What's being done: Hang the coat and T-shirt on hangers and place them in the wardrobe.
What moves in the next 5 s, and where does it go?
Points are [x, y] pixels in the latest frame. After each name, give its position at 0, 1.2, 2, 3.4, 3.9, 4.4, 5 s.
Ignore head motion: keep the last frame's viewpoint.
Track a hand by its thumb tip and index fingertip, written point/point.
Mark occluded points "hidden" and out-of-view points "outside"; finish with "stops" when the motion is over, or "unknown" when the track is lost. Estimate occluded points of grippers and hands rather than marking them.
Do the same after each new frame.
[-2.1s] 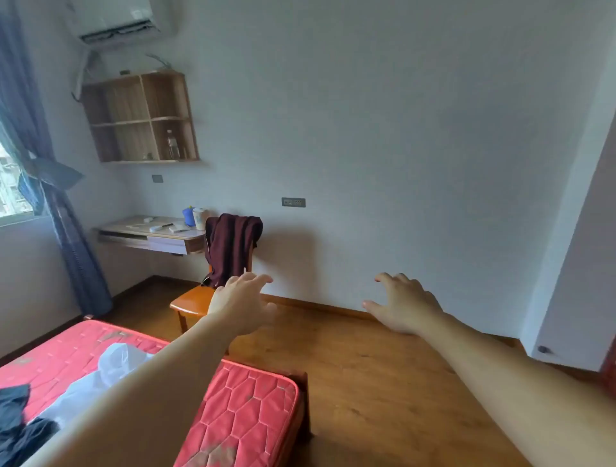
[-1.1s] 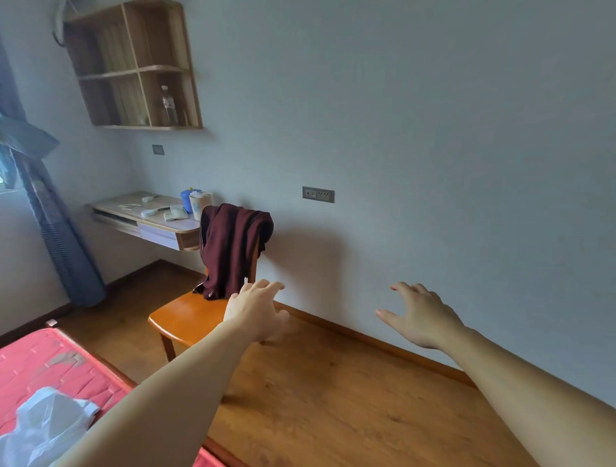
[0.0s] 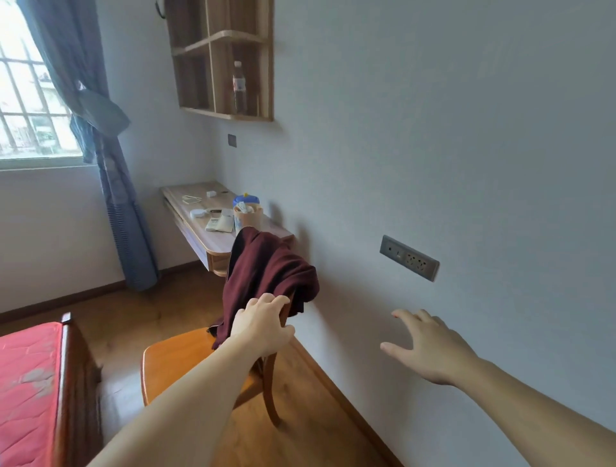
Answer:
maroon coat with black lining: [264, 274] [264, 274] [274, 278] [195, 265] [148, 318] [168, 275] [188, 232]
left hand: [294, 322]/[290, 294] [258, 231]/[248, 225] [271, 242]/[266, 243] [188, 207]/[168, 200] [35, 266]/[23, 275] [99, 225]/[103, 236] [164, 184]/[150, 171]
right hand: [381, 337]/[391, 308] [264, 231]/[273, 223] [259, 226]/[260, 226] [158, 169]/[152, 158] [176, 211]/[169, 230] [161, 158]/[155, 169] [144, 124]/[132, 128]

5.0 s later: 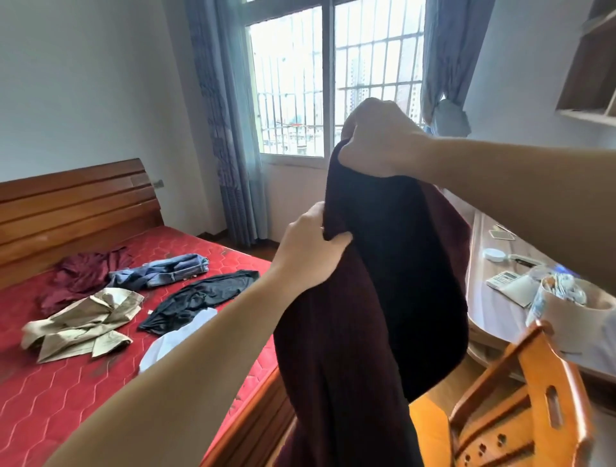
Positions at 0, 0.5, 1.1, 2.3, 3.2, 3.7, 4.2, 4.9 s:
maroon coat with black lining: [371, 303] [338, 341] [302, 344] [326, 350] outside hidden hidden hidden
left hand: [350, 232]/[346, 209] [333, 203]/[341, 213] [304, 207]/[315, 216] [199, 239]/[219, 223] [158, 327]/[183, 357] unknown
right hand: [356, 146]/[351, 150] [367, 247]/[378, 236] [334, 325]/[333, 326] [328, 265]/[337, 271] [297, 364]/[288, 368] unknown

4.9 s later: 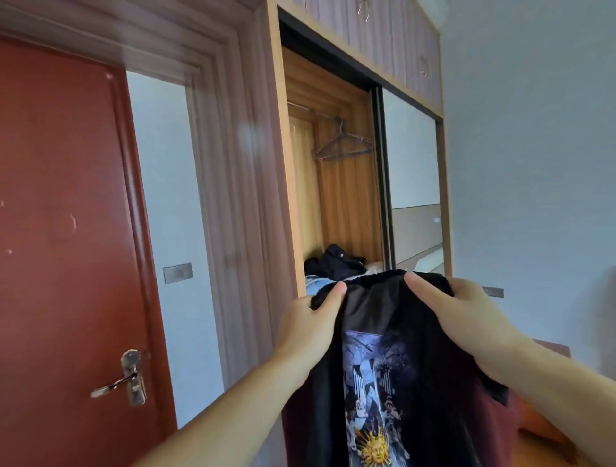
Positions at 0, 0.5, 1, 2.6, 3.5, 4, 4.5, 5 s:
maroon coat with black lining: [395, 380] [350, 272] [364, 234] [294, 186] [320, 199] [359, 212] [391, 240] [387, 257]
pink wire hanger: hidden hidden [304, 148] [271, 130] [299, 156] [349, 166] [416, 190] [422, 201]
left hand: [340, 278]/[337, 315] [334, 232]/[327, 237] [375, 226]/[360, 205] [295, 168]/[293, 164] [317, 198]/[314, 194] [359, 211]/[352, 197] [394, 225]/[383, 222] [390, 231]/[382, 225]
right hand: [403, 272]/[400, 301] [350, 221]/[358, 241] [355, 194]/[354, 207] [283, 124]/[280, 126] [296, 144]/[300, 148] [346, 156]/[346, 159] [405, 170]/[405, 170] [416, 187]/[409, 189]

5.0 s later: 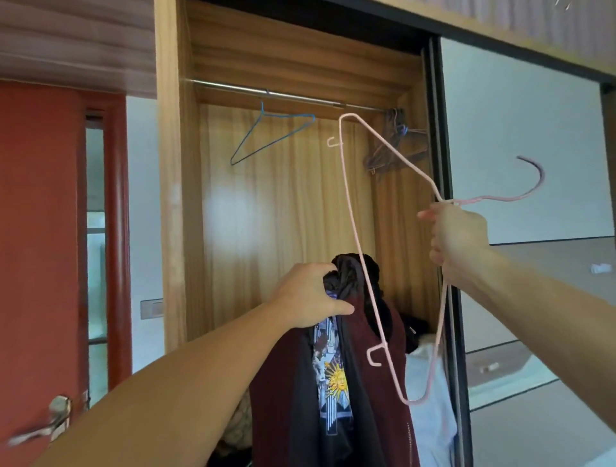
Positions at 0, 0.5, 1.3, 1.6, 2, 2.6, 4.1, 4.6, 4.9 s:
maroon coat with black lining: [332, 371] [272, 379] [337, 438] [303, 453] [278, 454] [303, 459] [310, 466] outside outside
pink wire hanger: [404, 246] [343, 316] [381, 344] [402, 397] [419, 414] [372, 415] [397, 350] [308, 372] [283, 372]
left hand: [354, 307]/[343, 291] [306, 310]/[300, 291] [258, 366]/[262, 373] [297, 329]/[294, 331] [278, 330]/[275, 333] [303, 318]/[301, 326] [353, 297]/[335, 296] [260, 327]/[250, 311] [242, 334]/[233, 323]
right hand: [431, 207]/[416, 213] [295, 279]/[320, 294] [360, 317]/[366, 320] [388, 327]/[409, 359] [429, 375]/[454, 395] [356, 365]/[389, 394] outside/[387, 431] [410, 411]/[400, 395] [398, 364]/[400, 364]

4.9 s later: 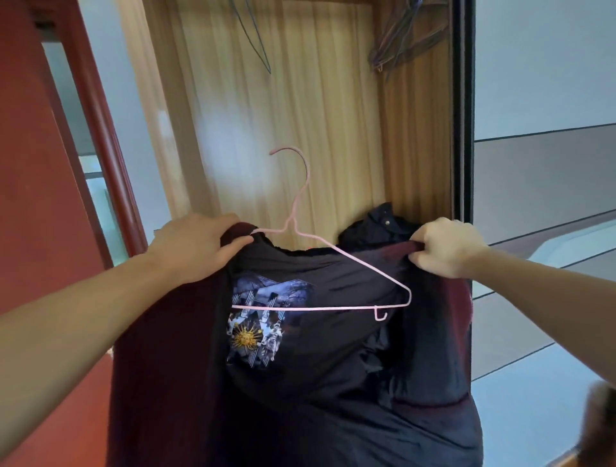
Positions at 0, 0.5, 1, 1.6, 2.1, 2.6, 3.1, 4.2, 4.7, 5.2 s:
maroon coat with black lining: [294, 356] [341, 327] [358, 318] [386, 335] [399, 336] [413, 324] [433, 329] [391, 208] [404, 108] [343, 91]
pink wire hanger: [296, 265] [326, 237] [357, 240] [358, 270] [378, 257] [383, 245] [410, 234] [359, 105] outside outside
left hand: [253, 234]/[243, 227] [287, 205]/[276, 211] [311, 202]/[295, 204] [262, 218]/[270, 220] [302, 212]/[305, 213] [345, 191]/[342, 193] [338, 205]/[344, 194] [350, 45]/[357, 68] [451, 78]/outside [332, 79]/[333, 9]
right hand: [409, 254]/[411, 254] [364, 235]/[373, 224] [331, 192]/[359, 207] [344, 232]/[345, 250] [356, 199]/[355, 217] [367, 181]/[364, 191] [397, 172]/[388, 180] [389, 68]/[392, 94] outside outside

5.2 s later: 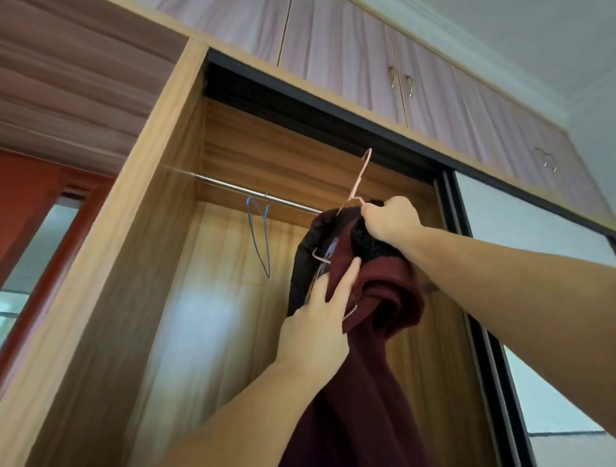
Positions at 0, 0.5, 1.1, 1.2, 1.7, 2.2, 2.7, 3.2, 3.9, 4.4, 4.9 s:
maroon coat with black lining: [356, 342] [319, 324] [313, 304] [311, 300] [346, 301] [359, 306] [360, 325] [372, 373] [374, 408] [384, 424] [384, 424]
pink wire hanger: [345, 226] [322, 249] [330, 250] [332, 247] [344, 259] [354, 266] [360, 273] [355, 294] [355, 294] [355, 294] hidden
left hand: [343, 321]/[358, 256] [307, 310]/[328, 279] [329, 292]/[349, 268] [332, 288]/[350, 264] [349, 297]/[361, 272] [370, 303]/[379, 277] [386, 319]/[386, 290] [389, 393]/[373, 359] outside outside unknown
right hand: [363, 200]/[370, 219] [335, 237]/[341, 246] [346, 243]/[353, 250] [349, 238]/[354, 240] [356, 248]/[363, 248] [371, 254]/[377, 256] [373, 268]/[382, 267] [390, 309]/[399, 287] outside outside unknown

